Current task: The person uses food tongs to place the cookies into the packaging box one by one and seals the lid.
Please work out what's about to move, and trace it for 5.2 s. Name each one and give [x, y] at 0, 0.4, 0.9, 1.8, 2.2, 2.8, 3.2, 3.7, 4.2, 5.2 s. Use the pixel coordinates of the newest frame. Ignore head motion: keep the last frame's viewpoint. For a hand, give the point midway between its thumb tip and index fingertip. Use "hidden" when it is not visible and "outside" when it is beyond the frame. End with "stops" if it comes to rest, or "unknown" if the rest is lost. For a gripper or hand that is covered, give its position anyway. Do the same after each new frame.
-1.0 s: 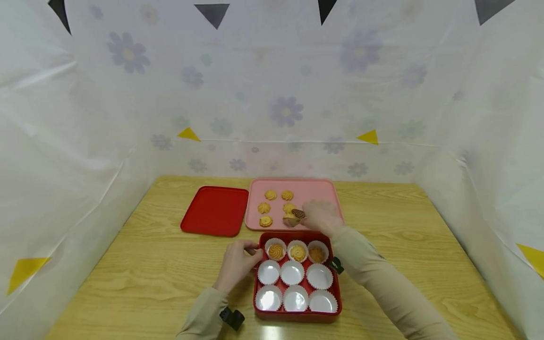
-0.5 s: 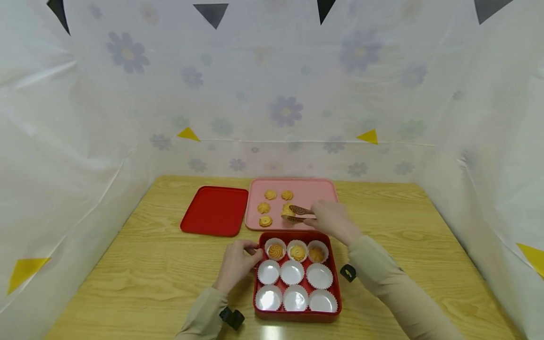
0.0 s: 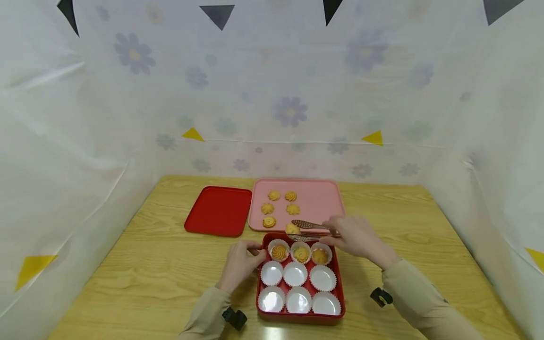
metal food tongs: [314, 231] [307, 251] [297, 263] [294, 262] [294, 262] [299, 261] [309, 248] [318, 227] [316, 221] [310, 211]
golden swirl cookie: [292, 230] [285, 254] [275, 269] [273, 270] [273, 270] [273, 277] stops
right hand: [325, 238] [319, 256] [309, 267] [307, 267] [306, 268] [309, 264] [318, 256] [324, 236] [325, 232] [319, 219]

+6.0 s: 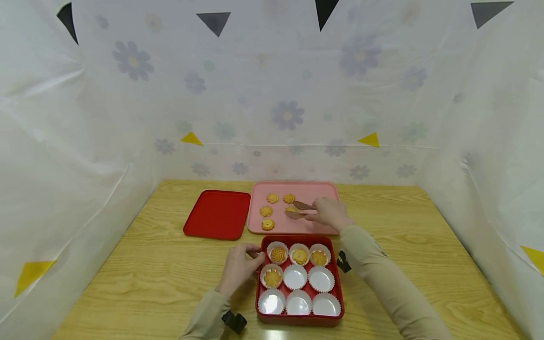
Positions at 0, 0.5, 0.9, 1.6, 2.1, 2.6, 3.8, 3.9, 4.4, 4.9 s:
metal food tongs: [306, 212] [305, 211] [305, 212] [305, 211] [306, 213] [306, 213] [322, 221] [324, 224] [325, 243] [319, 266]
golden flower-shaped cookie: [292, 211] [291, 211] [291, 210] [291, 210] [292, 211] [293, 211] [301, 217] [301, 220] [300, 243] [297, 270]
right hand: [313, 218] [311, 218] [312, 218] [313, 218] [314, 219] [314, 219] [331, 229] [332, 232] [334, 248] [329, 266]

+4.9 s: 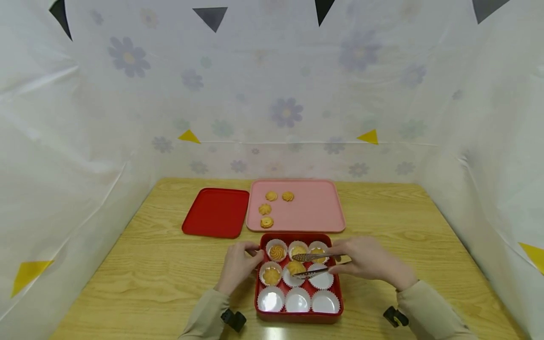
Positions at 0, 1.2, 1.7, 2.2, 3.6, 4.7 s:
metal food tongs: [319, 264] [316, 269] [312, 268] [311, 268] [313, 262] [318, 203]
right hand: [329, 264] [326, 269] [321, 268] [321, 268] [324, 264] [328, 212]

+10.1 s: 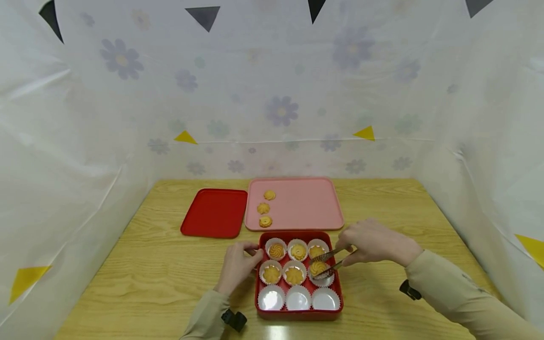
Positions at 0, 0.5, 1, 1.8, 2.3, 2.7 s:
metal food tongs: [332, 262] [332, 263] [333, 261] [324, 241] [311, 225] [297, 217]
right hand: [343, 263] [343, 264] [343, 262] [332, 246] [318, 231] [304, 226]

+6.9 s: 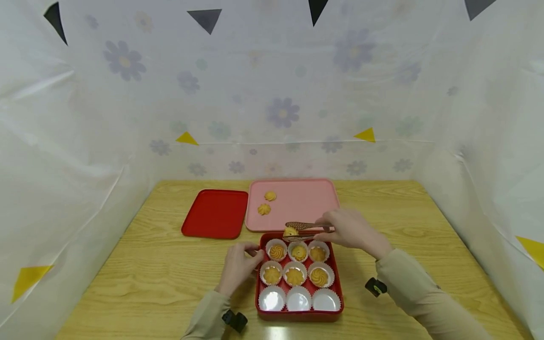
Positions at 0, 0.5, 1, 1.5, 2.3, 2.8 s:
metal food tongs: hidden [310, 249] [300, 268] [293, 283] [289, 290] [289, 287]
golden ring swirl cookie: hidden [289, 250] [281, 273] [274, 289] [271, 297] [271, 301]

